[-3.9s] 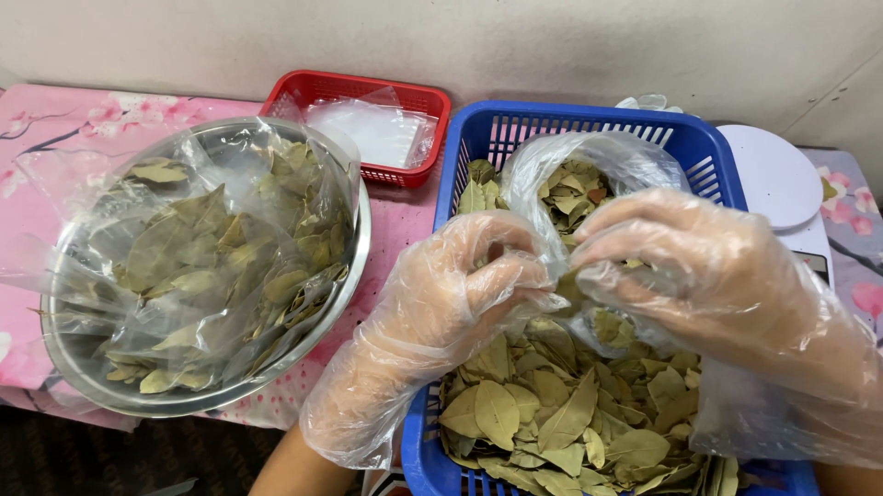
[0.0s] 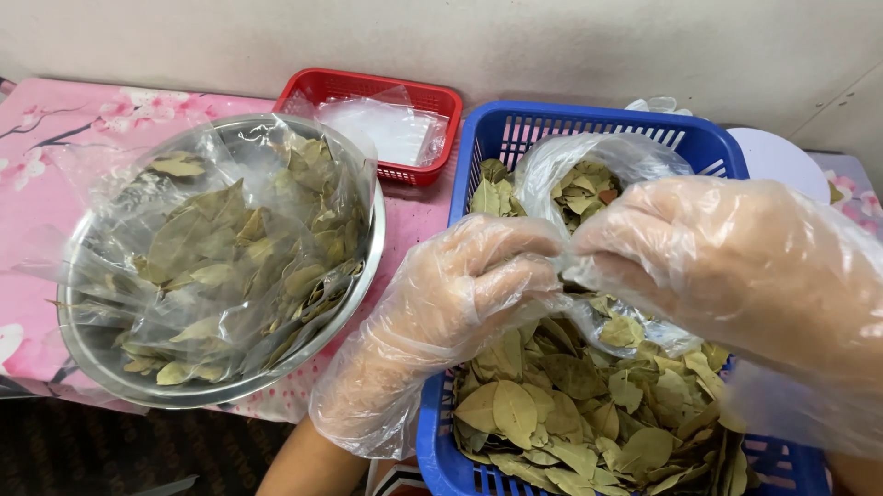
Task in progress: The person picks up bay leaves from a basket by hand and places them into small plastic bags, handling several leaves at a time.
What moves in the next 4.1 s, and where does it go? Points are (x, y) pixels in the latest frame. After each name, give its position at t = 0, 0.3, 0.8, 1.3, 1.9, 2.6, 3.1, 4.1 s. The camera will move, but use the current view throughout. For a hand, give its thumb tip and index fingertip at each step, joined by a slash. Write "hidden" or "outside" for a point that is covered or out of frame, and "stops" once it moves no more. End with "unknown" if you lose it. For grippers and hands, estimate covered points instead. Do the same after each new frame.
small clear plastic bag of bay leaves: (545, 282) (545, 281) (529, 286) (533, 290) (541, 306) (552, 319) (551, 312) (537, 283)
small pinch of dried bay leaves: hidden hidden hidden hidden hidden (670, 303) (581, 283) (558, 266)
left hand: (555, 291)/(549, 273) (532, 276)/(551, 264) (523, 249)/(532, 231) (532, 275)/(530, 265) (544, 277)/(523, 284) (570, 304)/(543, 306) (570, 305)/(542, 299) (547, 274)/(525, 264)
right hand: (609, 252)/(596, 251) (596, 264)/(593, 265) (598, 397)/(593, 337) (609, 405)/(613, 388) (610, 372)/(607, 363) (669, 320)/(661, 278) (619, 293)/(601, 269) (606, 348)/(616, 374)

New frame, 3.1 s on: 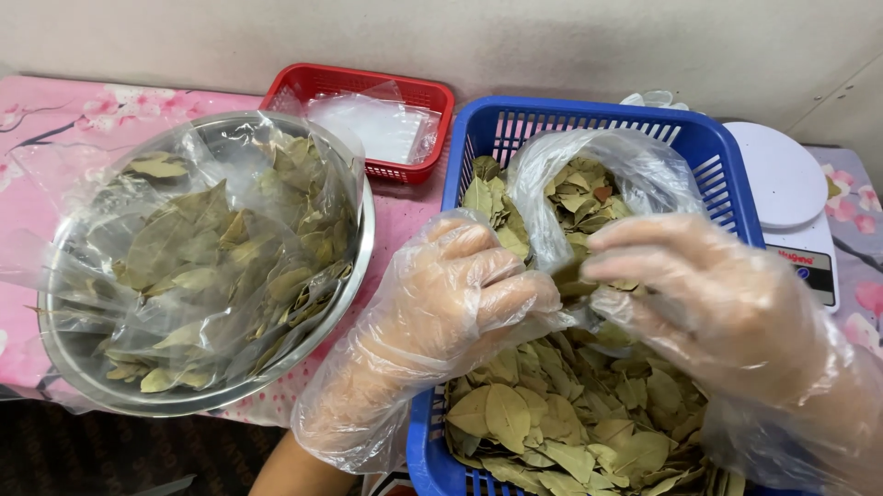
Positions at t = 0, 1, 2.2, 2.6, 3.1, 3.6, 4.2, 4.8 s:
small clear plastic bag of bay leaves: (549, 310) (535, 280) (534, 276) (537, 285) (536, 300) (534, 280) (532, 267) (537, 260)
small pinch of dried bay leaves: (579, 280) (556, 262) (557, 252) (564, 268) hidden hidden hidden hidden
small pinch of dried bay leaves: hidden hidden hidden (575, 330) (577, 280) (563, 285) hidden hidden
left hand: (569, 302)/(540, 296) (545, 271)/(523, 261) (525, 255)/(519, 247) (542, 271)/(526, 262) (545, 281)/(538, 274) (541, 270)/(526, 256) (541, 271)/(529, 235) (555, 285)/(545, 254)
right hand: (618, 289)/(600, 266) (604, 344)/(615, 370) (547, 402)/(571, 341) (610, 322)/(602, 309) (610, 260)/(600, 238) (590, 250)/(591, 231) (579, 267)/(566, 253) (581, 265)/(563, 236)

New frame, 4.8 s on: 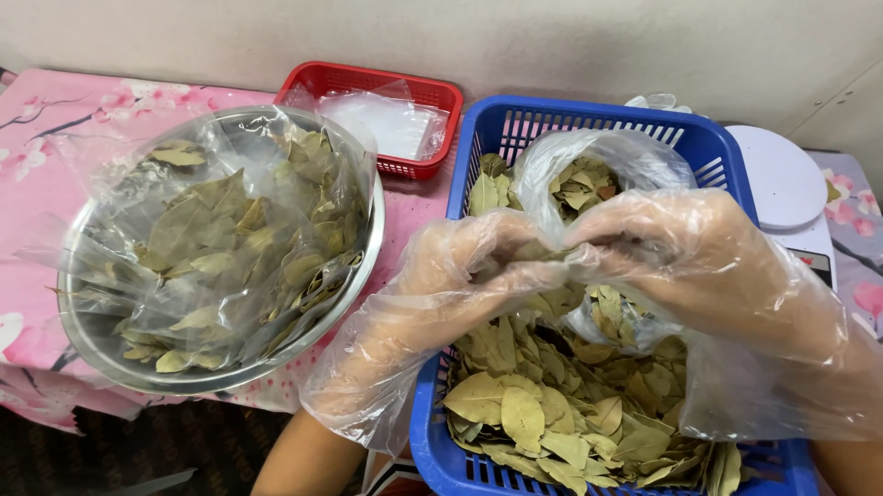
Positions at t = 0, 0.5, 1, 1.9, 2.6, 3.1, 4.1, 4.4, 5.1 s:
small clear plastic bag of bay leaves: (538, 256) (465, 283) (261, 356) (288, 283) (299, 299) stops
left hand: (555, 281)/(546, 251) (468, 285)/(448, 271) (219, 395)/(200, 400) (262, 315)/(244, 317) (338, 393)/(272, 390) (489, 329)/(470, 317) (478, 235)/(455, 199) stops
right hand: (581, 262)/(564, 234) (587, 284)/(571, 257) (588, 277)/(580, 261) (590, 285)/(577, 268) (579, 312)/(566, 280) (569, 341)/(557, 310) (441, 141)/(453, 130) (402, 108)/(421, 110) (412, 140)/(412, 135)

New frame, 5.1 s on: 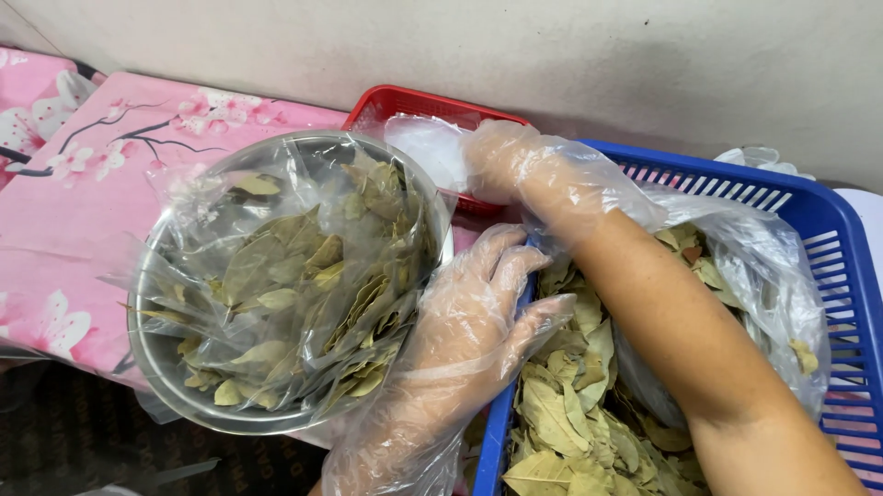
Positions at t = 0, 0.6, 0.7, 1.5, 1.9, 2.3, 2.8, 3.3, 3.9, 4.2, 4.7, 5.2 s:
small clear plastic bag: hidden hidden hidden hidden hidden hidden hidden (409, 145) (457, 83) (625, 193) (638, 469) (632, 439)
thin bunch of empty clear plastic bags: hidden hidden hidden hidden hidden hidden hidden (409, 148) (458, 96) (635, 209) (642, 491) (636, 462)
left hand: (562, 302)/(541, 257) (563, 304)/(545, 261) (562, 302)/(544, 261) (560, 303)/(547, 262) (559, 304)/(546, 261) (558, 300)/(541, 260) (554, 295)/(542, 259) (559, 296)/(542, 263) (557, 306)/(542, 272) (548, 296)/(531, 268) (636, 423)/(634, 360) (592, 473)/(640, 353)
right hand: (479, 177)/(478, 169) (482, 189)/(479, 180) (474, 190)/(474, 165) (462, 186)/(445, 164) (480, 180)/(463, 175) (441, 180)/(460, 184) (429, 212)/(449, 189) (457, 157)/(448, 156) (529, 91)/(503, 118) (713, 243)/(676, 217) outside/(659, 414) (705, 431)/(676, 399)

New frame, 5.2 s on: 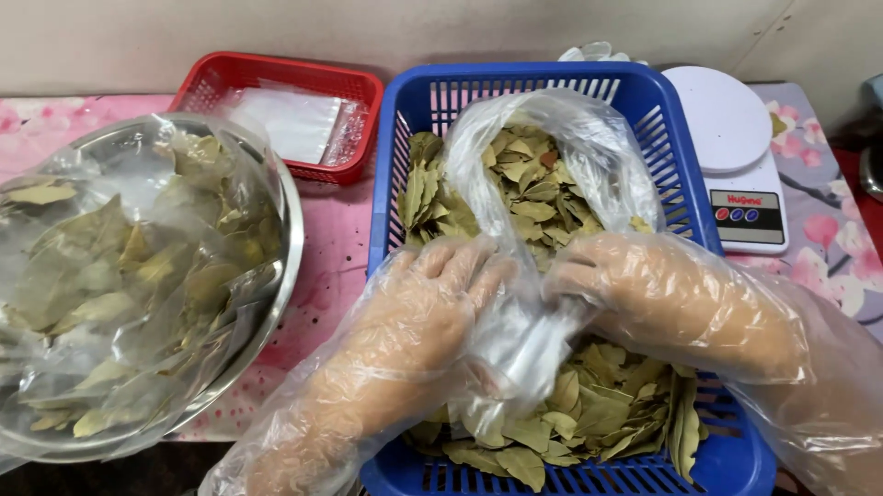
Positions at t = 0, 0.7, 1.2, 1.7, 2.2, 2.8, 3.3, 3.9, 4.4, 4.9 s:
small clear plastic bag: (517, 338) (527, 287) (522, 287) (517, 289) (510, 196) (575, 221) (571, 236) (522, 251) (552, 256) (563, 264)
thin bunch of empty clear plastic bags: (513, 355) (520, 319) (519, 326) (515, 349) stops
left hand: (490, 378)/(505, 257) (549, 219)/(548, 185) (525, 221)/(520, 224) (519, 212)/(521, 213) (493, 148)/(476, 166) (516, 256)/(483, 222) (566, 253)/(589, 157) (521, 208)/(507, 190) (545, 259)/(567, 183) (545, 233)/(539, 217)
right hand: (580, 313)/(549, 291) (562, 209)/(560, 196) (573, 232)/(550, 215) (566, 243)/(541, 211) (569, 246)/(561, 237) (593, 177)/(593, 205) (576, 211)/(585, 225) (559, 248)/(554, 253) (565, 273)/(631, 247) (558, 300)/(663, 233)

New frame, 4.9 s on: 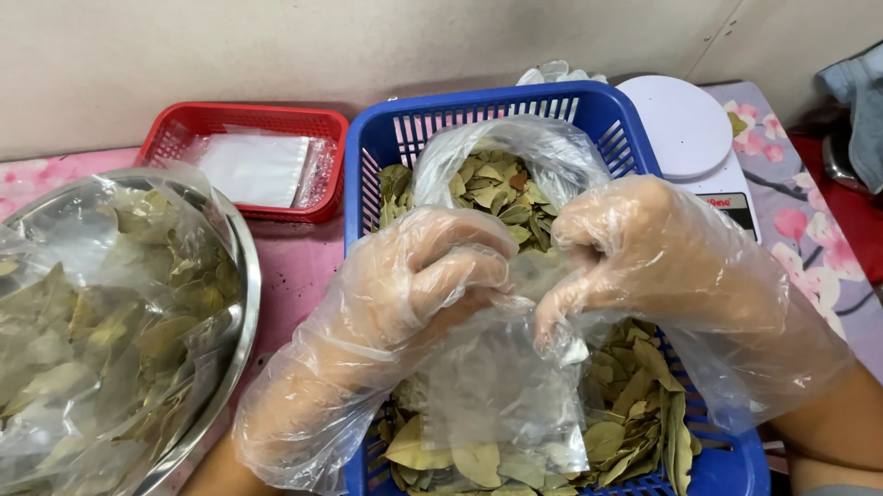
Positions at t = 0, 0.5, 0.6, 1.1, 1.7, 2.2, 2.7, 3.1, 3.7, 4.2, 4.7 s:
small clear plastic bag: (531, 310) (512, 312) (516, 318) (535, 334) (527, 332) (519, 345) (494, 339) (493, 332) (498, 363) (492, 373) (492, 375)
handful of dried bay leaves: hidden hidden hidden hidden hidden (505, 212) (512, 212) (544, 201) (549, 279) (530, 272) (519, 305)
left hand: (508, 283)/(498, 271) (503, 291)/(491, 281) (508, 314)/(497, 306) (501, 324)/(503, 314) (492, 313)/(488, 312) (466, 307)/(473, 325) (440, 284)/(452, 297) (434, 256)/(453, 274) (462, 298)/(463, 300) (459, 308)/(455, 308) (463, 301)/(459, 303)
right hand: (533, 342)/(628, 269) (542, 323)/(544, 287) (540, 335)/(537, 302) (560, 295)/(523, 274) (542, 307)/(523, 243) (499, 268)/(476, 172) (512, 222)/(516, 225) (514, 237)/(504, 223) (526, 309)/(566, 322) (508, 279)/(529, 304) (523, 292)/(502, 280)

